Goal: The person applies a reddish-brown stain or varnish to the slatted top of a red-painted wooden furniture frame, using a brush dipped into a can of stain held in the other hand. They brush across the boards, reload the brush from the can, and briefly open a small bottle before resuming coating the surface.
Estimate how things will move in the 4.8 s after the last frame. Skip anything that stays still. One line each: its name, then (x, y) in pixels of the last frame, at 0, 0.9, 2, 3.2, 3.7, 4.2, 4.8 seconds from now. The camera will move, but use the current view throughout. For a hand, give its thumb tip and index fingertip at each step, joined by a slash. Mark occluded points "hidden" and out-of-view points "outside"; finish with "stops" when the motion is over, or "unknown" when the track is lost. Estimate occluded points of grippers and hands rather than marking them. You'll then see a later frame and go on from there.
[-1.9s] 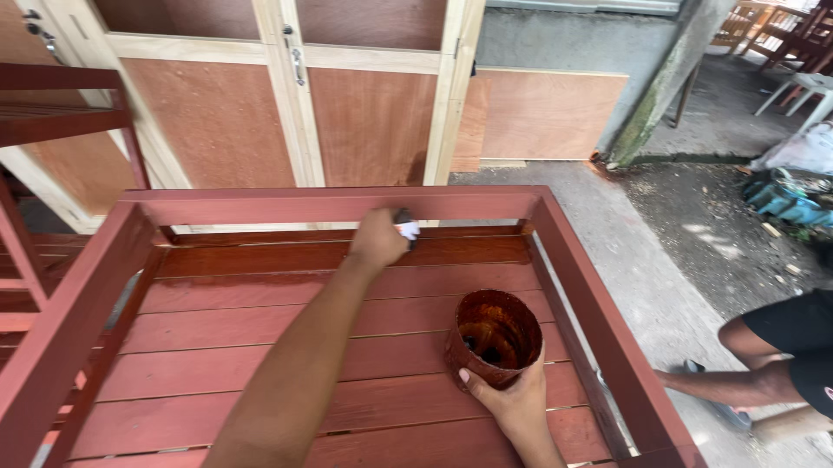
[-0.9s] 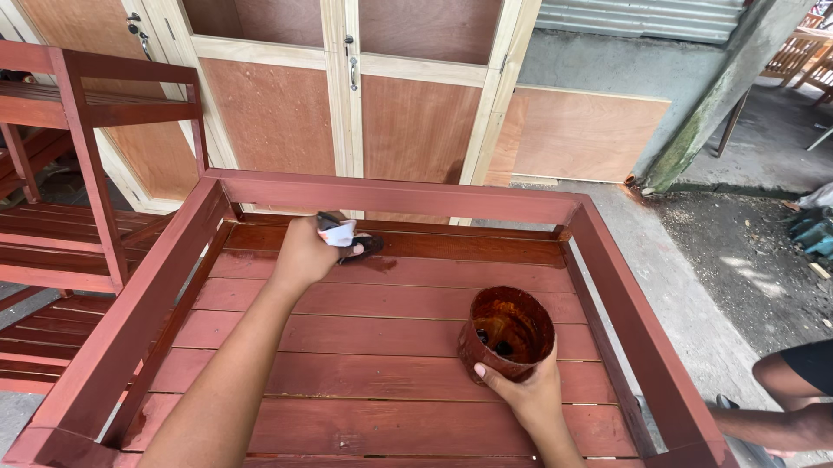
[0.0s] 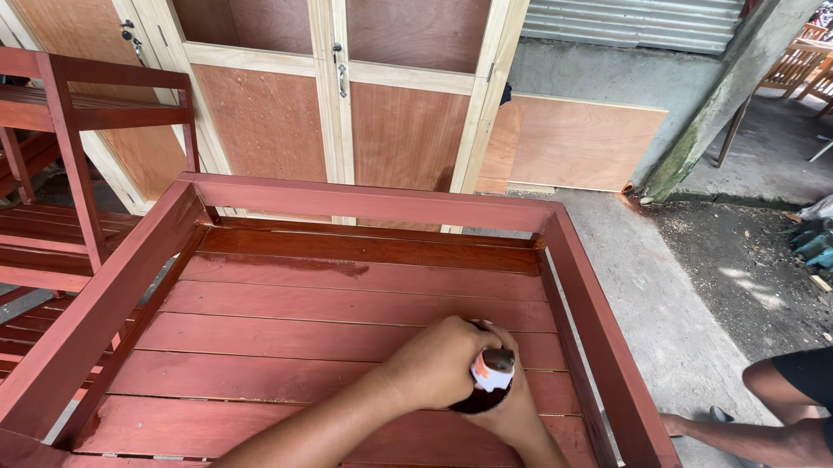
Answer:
dark paintbrush with white-wrapped handle: (492, 372) (437, 271) (355, 273) (344, 292) (235, 257) (230, 249) (307, 255)
stain-coated open can: (484, 387) (475, 337) (495, 321) (510, 322) (510, 322) (477, 312) (473, 306)
left hand: (478, 372)/(501, 357) (453, 288)/(442, 262) (339, 285)/(345, 263) (349, 295)/(349, 278) (228, 257)/(228, 250) (236, 262)/(232, 244) (283, 273)/(286, 253)
right hand: (447, 407)/(486, 327) (451, 372)/(487, 310) (473, 349)/(535, 307) unknown

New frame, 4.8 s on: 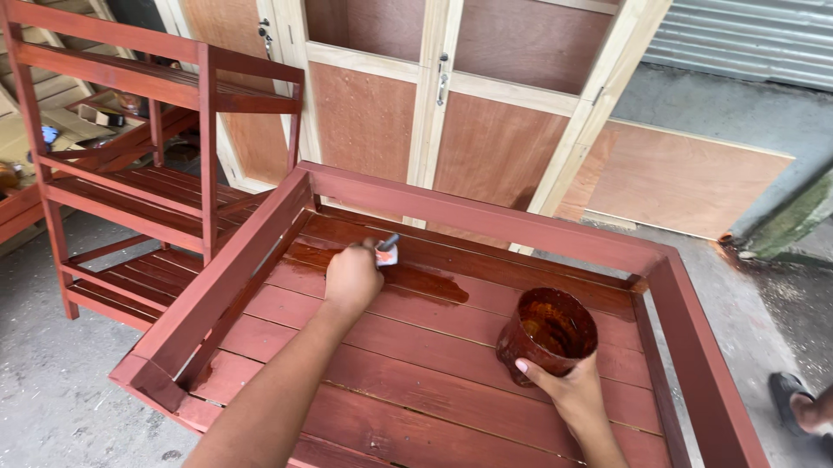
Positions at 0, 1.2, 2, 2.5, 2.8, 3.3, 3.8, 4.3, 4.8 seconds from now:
dark paintbrush with white-wrapped handle: (385, 254) (345, 227) (422, 258) (515, 277) (340, 241) (406, 253) (572, 291) (473, 262) (574, 300)
stain-coated open can: (548, 337) (528, 337) (561, 345) (614, 376) (598, 364) (606, 382) (630, 438) (631, 440) (631, 450)
left hand: (361, 266)/(367, 248) (341, 232)/(339, 223) (428, 255)/(424, 247) (528, 281)/(517, 270) (357, 238)/(344, 240) (415, 250)/(405, 254) (582, 289)/(571, 279) (487, 265)/(478, 264) (581, 300)/(569, 299)
right hand: (521, 362)/(563, 322) (504, 367)/(534, 325) (535, 372)/(576, 333) (580, 398)/(626, 363) (563, 384)/(621, 356) (568, 400)/(627, 377) (585, 458)/(651, 427) (582, 455)/(650, 438) (579, 463)/(654, 447)

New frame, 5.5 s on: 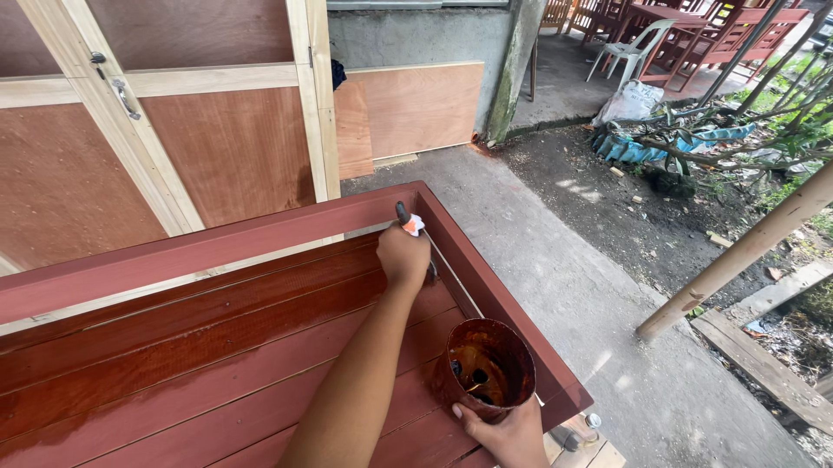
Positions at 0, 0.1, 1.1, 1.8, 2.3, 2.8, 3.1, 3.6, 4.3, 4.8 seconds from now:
dark paintbrush with white-wrapped handle: (415, 233) (420, 239) (400, 223) (422, 265) (394, 323) outside outside outside (369, 305) (364, 243)
stain-coated open can: (484, 369) (484, 369) (512, 439) (516, 448) (523, 447) (527, 458) outside (521, 452) (525, 440) (529, 454)
left hand: (422, 233)/(416, 229) (424, 239)/(420, 235) (410, 216)/(404, 224) (429, 265)/(422, 266) (415, 319)/(406, 322) outside outside outside (372, 295)/(369, 292) (374, 233)/(369, 233)
right hand: (456, 410)/(490, 361) (455, 408)/(490, 359) outside/(541, 410) outside/(513, 412) outside/(526, 410) outside/(514, 412) outside/(536, 429) outside/(518, 419) outside/(526, 425) outside/(534, 412)

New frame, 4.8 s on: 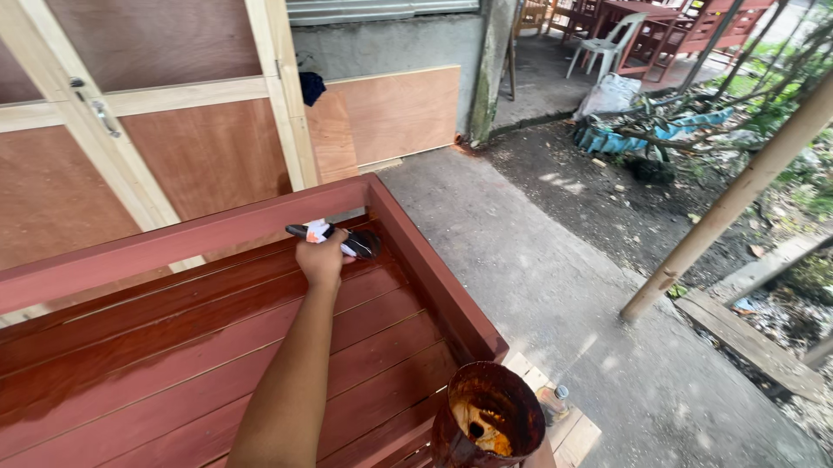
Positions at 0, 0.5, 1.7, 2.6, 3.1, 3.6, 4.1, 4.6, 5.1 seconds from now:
dark paintbrush with white-wrapped handle: (335, 238) (351, 238) (406, 304) (421, 305) (382, 259) (405, 268) (408, 267) (401, 283) (363, 231)
stain-coated open can: (489, 419) (493, 425) (519, 408) (496, 416) (500, 423) (491, 416) (492, 418) (481, 415) (492, 416)
left hand: (343, 228)/(338, 229) (360, 229)/(356, 235) (417, 302)/(410, 307) (428, 306)/(421, 312) (392, 252)/(384, 255) (409, 261)/(401, 263) (406, 263)/(400, 268) (402, 273)/(394, 276) (375, 220)/(361, 228)
right hand: (473, 453)/(495, 381) (475, 459)/(503, 385) (510, 450)/(520, 387) (490, 456)/(499, 392) (492, 461)/(508, 394) (479, 457)/(498, 392) (478, 462)/(498, 394) (467, 458)/(483, 392) (478, 458)/(497, 388)

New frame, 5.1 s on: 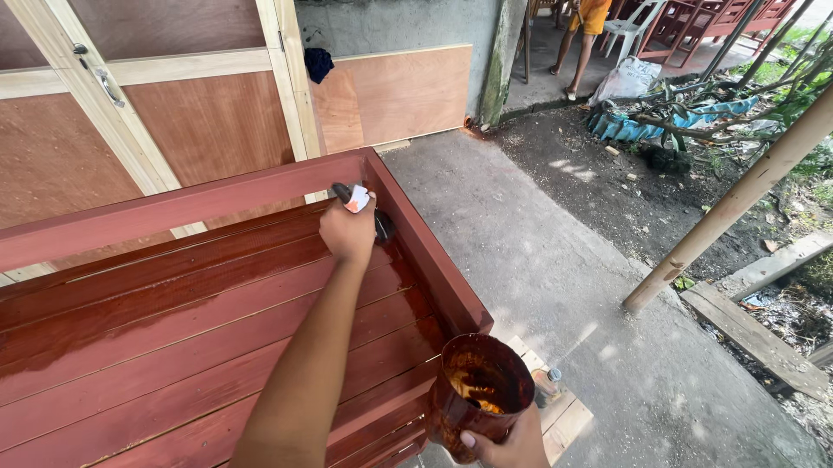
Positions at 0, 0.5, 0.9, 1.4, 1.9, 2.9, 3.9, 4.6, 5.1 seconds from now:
dark paintbrush with white-wrapped handle: (362, 208) (368, 214) (372, 220) (375, 222) (361, 212) (379, 214) (451, 327) (403, 290) (383, 310)
stain-coated open can: (480, 393) (474, 388) (450, 374) (454, 375) (459, 379) (453, 392) (457, 436) (480, 444) (474, 442)
left hand: (374, 197)/(360, 205) (375, 206)/(365, 206) (376, 214)/(372, 218) (386, 216)/(376, 216) (367, 214)/(370, 202) (386, 216)/(383, 212) (463, 330)/(463, 324) (413, 302)/(420, 294) (392, 323)/(401, 312)
right hand: (463, 431)/(488, 366) (460, 425)/(484, 357) (438, 414)/(459, 342) (438, 412)/(468, 340) (437, 417)/(478, 349) (424, 424)/(474, 364) (421, 467)/(503, 402) outside/(517, 406) outside/(500, 403)

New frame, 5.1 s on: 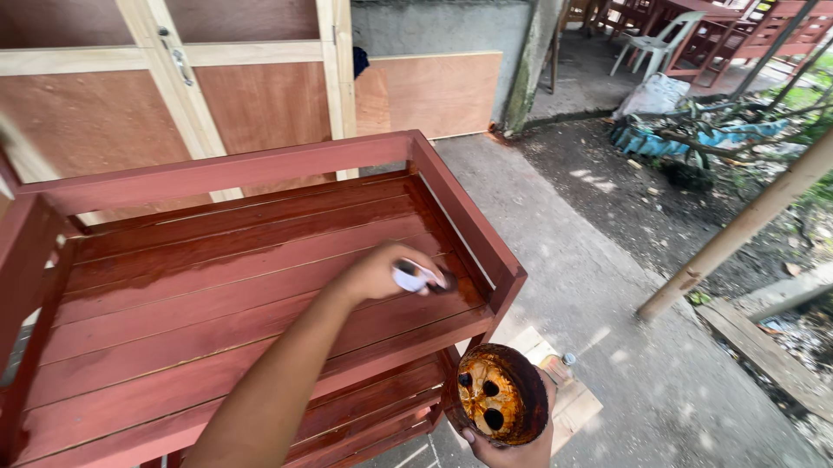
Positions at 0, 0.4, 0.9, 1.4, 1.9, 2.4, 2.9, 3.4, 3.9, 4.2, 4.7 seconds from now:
dark paintbrush with white-wrapped handle: (418, 276) (204, 260) (235, 266) (367, 249) (198, 290) (219, 241) (389, 208) (307, 225) (137, 264) (264, 229) (409, 199)
stain-coated open can: (496, 396) (452, 355) (421, 300) (416, 278) (394, 287) (436, 285) (428, 296) (423, 291) (421, 280) (417, 283) (453, 288)
left hand: (426, 288)/(434, 279) (205, 250)/(203, 245) (245, 257)/(233, 253) (368, 247)/(365, 239) (207, 278)/(198, 279) (238, 249)/(233, 234) (397, 220)/(396, 199) (316, 233)/(314, 218) (156, 269)/(145, 245) (276, 239)/(272, 225) (419, 199)/(412, 194)
right hand: (466, 427)/(521, 366) (430, 395)/(454, 348) (399, 331)/(423, 297) (397, 308)/(431, 262) (381, 320)/(405, 263) (423, 317)/(446, 270) (415, 330)/(435, 280) (406, 321)/(434, 269) (405, 313)/(426, 270) (402, 313)/(427, 264) (436, 319)/(458, 273)

